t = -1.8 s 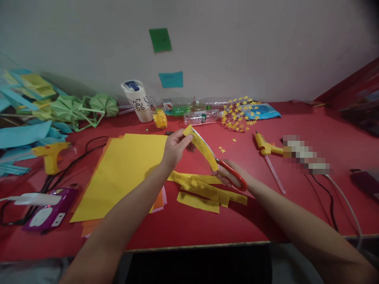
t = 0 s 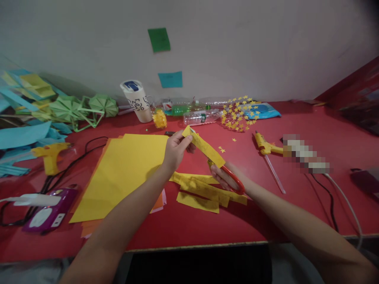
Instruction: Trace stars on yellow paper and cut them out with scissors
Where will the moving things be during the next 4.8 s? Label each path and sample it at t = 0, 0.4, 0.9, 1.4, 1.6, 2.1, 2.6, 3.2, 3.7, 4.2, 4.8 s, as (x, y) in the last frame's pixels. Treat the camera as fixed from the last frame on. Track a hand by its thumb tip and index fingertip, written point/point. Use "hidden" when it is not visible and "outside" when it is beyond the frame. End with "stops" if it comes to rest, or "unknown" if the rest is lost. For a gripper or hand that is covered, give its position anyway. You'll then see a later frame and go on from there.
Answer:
red-handled scissors: (218, 164) (217, 163) (216, 159) (215, 159) (215, 159) (215, 160) (215, 160) (216, 156) (220, 153) (215, 161) (215, 161)
yellow paper strip with traced stars: (204, 147) (205, 147) (201, 150) (185, 148) (183, 147) (181, 148) (181, 148) (184, 144) (189, 126) (171, 136) (172, 136)
left hand: (194, 136)/(193, 140) (193, 136)/(191, 140) (191, 137)/(187, 139) (188, 137)/(186, 134) (188, 135)/(187, 135) (191, 133)/(188, 137) (191, 134)/(188, 139) (184, 130)/(184, 131) (201, 137)/(198, 140) (188, 131)/(188, 144) (187, 132)/(188, 145)
right hand: (204, 167)/(216, 176) (203, 167)/(217, 174) (206, 167)/(219, 170) (205, 165)/(220, 169) (205, 165)/(220, 170) (205, 167)/(217, 172) (206, 166)/(217, 173) (211, 159)/(217, 171) (217, 155)/(218, 170) (207, 166)/(215, 175) (206, 167)/(217, 174)

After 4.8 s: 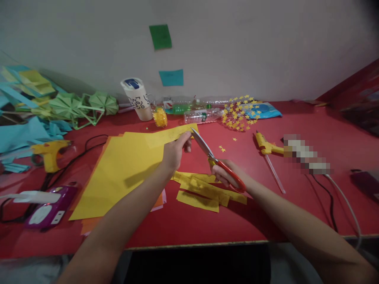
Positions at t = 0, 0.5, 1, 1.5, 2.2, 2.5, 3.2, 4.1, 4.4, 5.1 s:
yellow paper strip with traced stars: (173, 135) (173, 135) (173, 134) (171, 133) (171, 132) (172, 132) (174, 138) (179, 142) (181, 143) (183, 146)
left hand: (188, 131)/(189, 144) (188, 131)/(189, 143) (189, 131)/(189, 142) (189, 132)/(189, 143) (189, 131)/(188, 144) (189, 132)/(188, 144) (190, 131)/(190, 144) (182, 129)/(187, 131) (190, 131)/(188, 137) (193, 134)/(188, 138)

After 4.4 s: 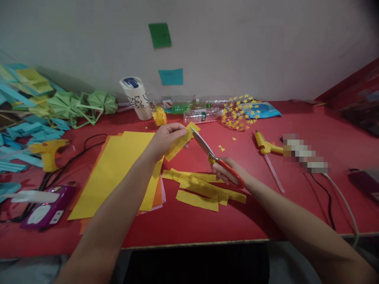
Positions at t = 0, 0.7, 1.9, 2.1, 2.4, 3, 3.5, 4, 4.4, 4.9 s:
red-handled scissors: (215, 159) (214, 159) (214, 159) (214, 159) (214, 159) (214, 159) (214, 159) (221, 152) (219, 154) (216, 160)
yellow paper strip with traced stars: (181, 143) (182, 145) (184, 147) (184, 148) (184, 148) (182, 147) (180, 147) (194, 133) (186, 135) (169, 134)
left hand: (189, 131)/(187, 136) (192, 133)/(187, 137) (194, 133)/(190, 137) (195, 133)/(190, 137) (194, 133)/(189, 137) (194, 133)/(188, 138) (195, 135)/(188, 138) (191, 135)/(188, 139) (202, 139)/(197, 150) (189, 128)/(189, 136)
right hand: (208, 164)/(216, 172) (206, 166)/(217, 172) (208, 162)/(214, 174) (207, 163)/(214, 174) (207, 163)/(215, 174) (208, 163)/(216, 174) (207, 164)/(216, 174) (222, 156)/(219, 173) (216, 159)/(217, 173) (209, 166)/(216, 175)

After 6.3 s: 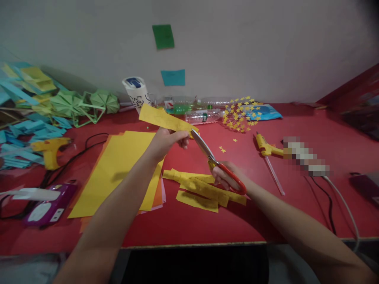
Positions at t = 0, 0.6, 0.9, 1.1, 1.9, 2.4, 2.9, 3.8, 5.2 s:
yellow paper strip with traced stars: (167, 121) (170, 117) (175, 109) (175, 109) (176, 109) (176, 109) (176, 109) (177, 108) (170, 125)

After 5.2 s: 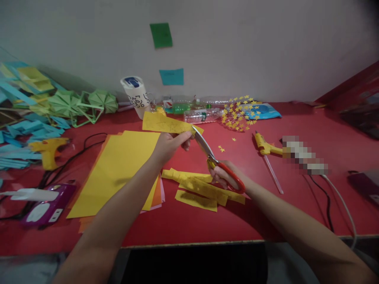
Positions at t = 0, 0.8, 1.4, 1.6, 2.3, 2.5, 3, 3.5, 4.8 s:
yellow paper strip with traced stars: (168, 125) (173, 130) (173, 130) (173, 129) (184, 105) (187, 105) (190, 106) (194, 109) (200, 119)
left hand: (192, 132)/(190, 142) (196, 132)/(192, 144) (195, 132)/(191, 144) (195, 133)/(191, 144) (186, 129)/(182, 135) (186, 130)/(182, 136) (186, 132)/(182, 138) stops

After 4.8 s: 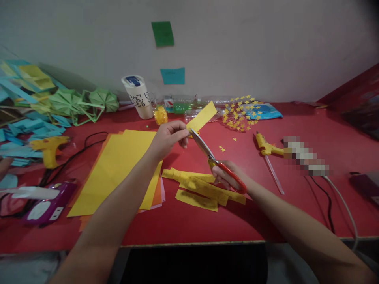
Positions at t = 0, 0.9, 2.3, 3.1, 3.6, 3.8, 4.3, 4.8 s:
yellow paper strip with traced stars: (201, 118) (204, 118) (189, 113) (189, 115) (194, 114) (204, 116) (212, 132) (211, 140)

